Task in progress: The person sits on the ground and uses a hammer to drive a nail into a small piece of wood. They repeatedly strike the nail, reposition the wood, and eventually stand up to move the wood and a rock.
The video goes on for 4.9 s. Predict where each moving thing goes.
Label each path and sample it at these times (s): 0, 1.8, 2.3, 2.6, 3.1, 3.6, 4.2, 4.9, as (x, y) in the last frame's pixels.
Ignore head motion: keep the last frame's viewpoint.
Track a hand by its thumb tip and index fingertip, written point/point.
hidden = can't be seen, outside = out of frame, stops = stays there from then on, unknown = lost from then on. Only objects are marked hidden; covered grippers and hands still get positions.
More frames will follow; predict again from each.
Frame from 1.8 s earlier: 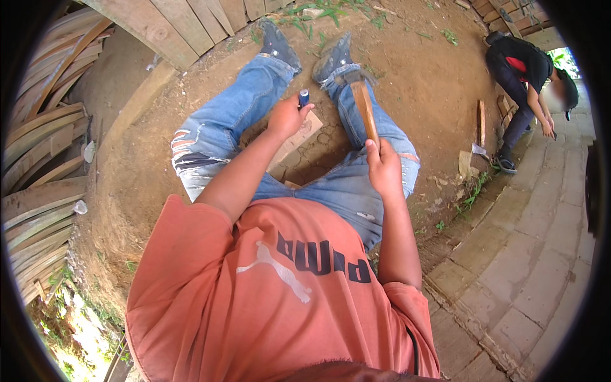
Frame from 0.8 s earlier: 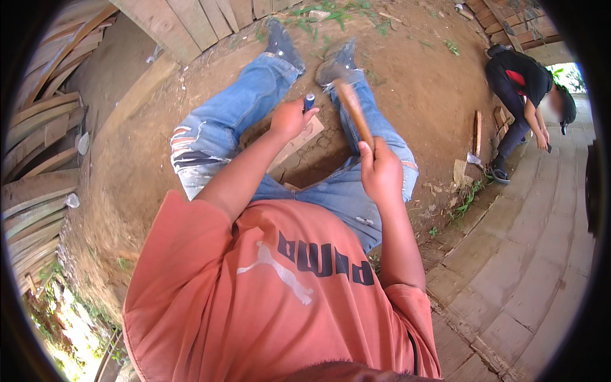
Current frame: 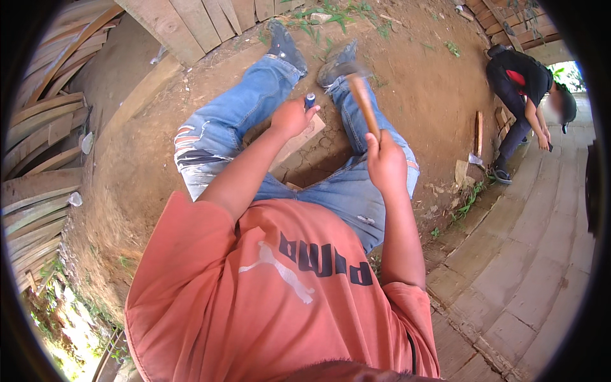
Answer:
claw hammer with wooden handle: (365, 105) (329, 122) (326, 128) (327, 128) (327, 129) (327, 128) (350, 113) (354, 123)
left hand: (319, 108)/(305, 105) (310, 98)/(299, 97) (320, 115)/(307, 110) (319, 113)/(305, 109) (317, 113)/(304, 109) (319, 116)/(306, 111) (323, 116)/(309, 115) (327, 123)/(313, 116)
right hand: (369, 136)/(378, 144) (342, 142)/(349, 149) (339, 146)/(345, 150) (339, 145)/(346, 150) (339, 145)/(345, 150) (339, 145)/(345, 150) (356, 139)/(361, 146) (369, 155)/(378, 158)

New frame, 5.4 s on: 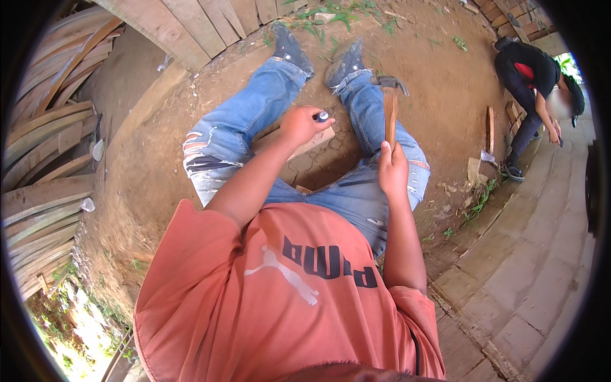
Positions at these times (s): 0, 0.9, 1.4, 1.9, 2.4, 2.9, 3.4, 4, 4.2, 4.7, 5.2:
claw hammer with wooden handle: (390, 115) (340, 140) (341, 141) (342, 140) (360, 113) (343, 118) (358, 108) (341, 140) stops
chisel with blue handle: (320, 117) (288, 107) (304, 110) (307, 111) (313, 107) (315, 111) (318, 108) (315, 110) (313, 108) (287, 114) (300, 122)
left hand: (334, 123)/(323, 118) (288, 88)/(281, 101) (314, 109)/(305, 109) (320, 114)/(306, 112) (326, 111)/(305, 111) (328, 113)/(309, 111) (329, 114)/(313, 112) (326, 111)/(307, 112) (324, 108)/(307, 110) (290, 99)/(284, 110) (309, 120)/(303, 120)
right hand: (382, 142)/(383, 154) (351, 158)/(357, 163) (353, 158)/(358, 164) (353, 158)/(358, 162) (360, 146)/(366, 152) (358, 146)/(367, 152) (358, 142)/(368, 148) (354, 156)/(360, 162) stops

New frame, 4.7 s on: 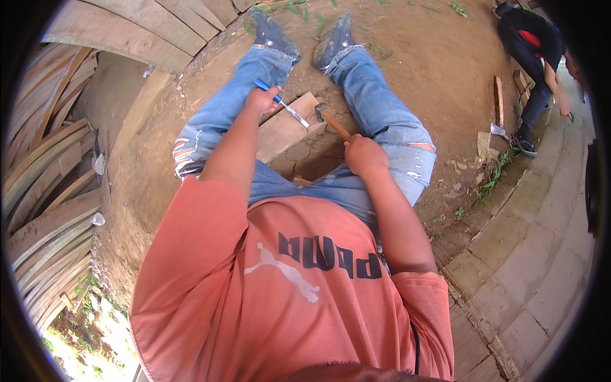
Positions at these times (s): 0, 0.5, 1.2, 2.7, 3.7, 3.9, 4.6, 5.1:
claw hammer with wooden handle: (334, 123) (335, 123) (335, 122) (339, 125) (354, 100) (361, 100) (356, 101) (355, 100)
chisel with blue handle: (280, 101) (291, 110) (295, 143) (282, 118) (280, 122) (280, 124) (295, 121) (289, 110)
left hand: (280, 85)/(276, 98) (300, 107)/(294, 107) (312, 145)/(307, 135) (298, 119)/(292, 117) (291, 122)/(286, 117) (289, 126)/(283, 120) (301, 121)/(297, 113) (299, 114)/(291, 107)
right hand: (349, 143)/(357, 146) (350, 143)/(358, 146) (349, 141)/(355, 143) (352, 142)/(359, 144) (357, 122)/(352, 134) (362, 116)/(355, 129) stops

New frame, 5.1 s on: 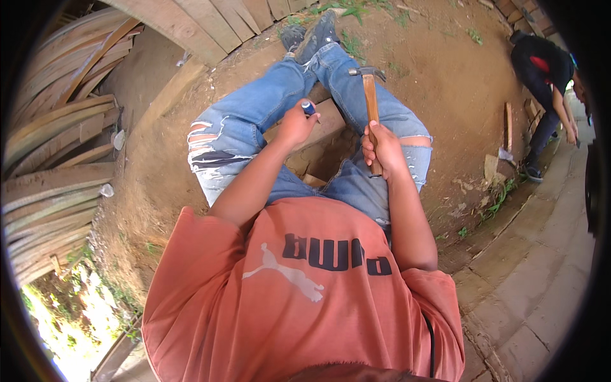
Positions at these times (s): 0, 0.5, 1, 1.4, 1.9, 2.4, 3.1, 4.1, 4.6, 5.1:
claw hammer with wooden handle: (370, 105) (365, 102) (364, 101) (381, 106) (394, 110) (383, 108) (366, 103) (382, 107) (363, 107) (366, 104)
chisel with blue handle: (310, 111) (312, 116) (342, 131) (360, 143) (373, 149) (366, 155) (354, 150) (365, 149) (354, 150) (353, 147)
left hand: (318, 115)/(312, 109) (321, 121)/(316, 113) (340, 138)/(335, 130) (328, 163)/(327, 142) (210, 230)/(197, 232) (208, 244)/(202, 244) (202, 248)/(188, 252) (207, 256)/(190, 260) (206, 239)/(194, 242) (209, 243)/(192, 239)
right hand: (373, 120)/(367, 132) (370, 122)/(361, 133) (349, 129)/(360, 131) (355, 143)/(366, 130) (375, 144)/(379, 133) (366, 154)/(371, 139) (349, 152)/(356, 140) (361, 147)/(368, 137) (347, 153)/(354, 142) (348, 148)/(355, 136)

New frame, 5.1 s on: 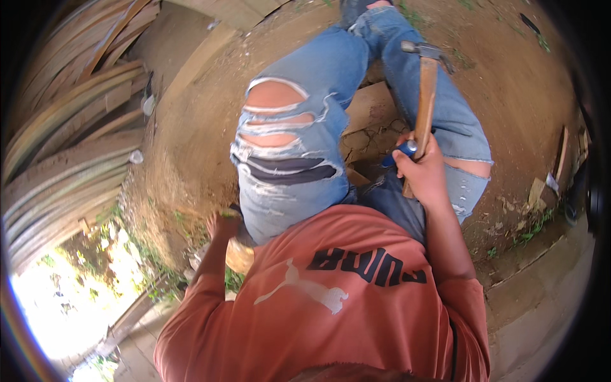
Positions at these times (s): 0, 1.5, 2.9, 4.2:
left hand: (236, 216)/(219, 210) (219, 198)/(204, 204) (276, 215)/(264, 209) (272, 201)/(271, 201)

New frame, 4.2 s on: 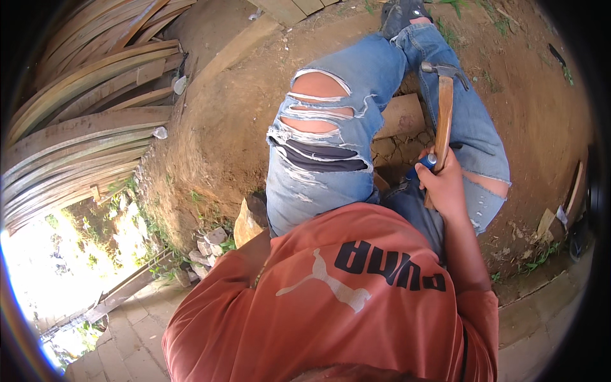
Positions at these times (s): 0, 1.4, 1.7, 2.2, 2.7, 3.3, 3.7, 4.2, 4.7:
claw hammer with wooden handle: (444, 115) (476, 107) (504, 135) (482, 134) (462, 121) (431, 124) stops
chisel with blue handle: (423, 166) (369, 104) (376, 105) (386, 101) (388, 105) (389, 109) (390, 110) (398, 99) (402, 96)
left hand: (293, 195)/(292, 196) (379, 114)/(379, 106) (384, 113)/(384, 105) (393, 109)/(393, 100) (396, 115)/(396, 107) (390, 117)/(396, 110) (390, 117)/(397, 109) (405, 105)/(400, 94) (413, 103)/(402, 94)
right hand: (417, 164)/(426, 154) (451, 128)/(451, 133) (483, 139)/(478, 148) (472, 139)/(463, 144) (453, 131)/(447, 139) (430, 149)/(435, 149) stops

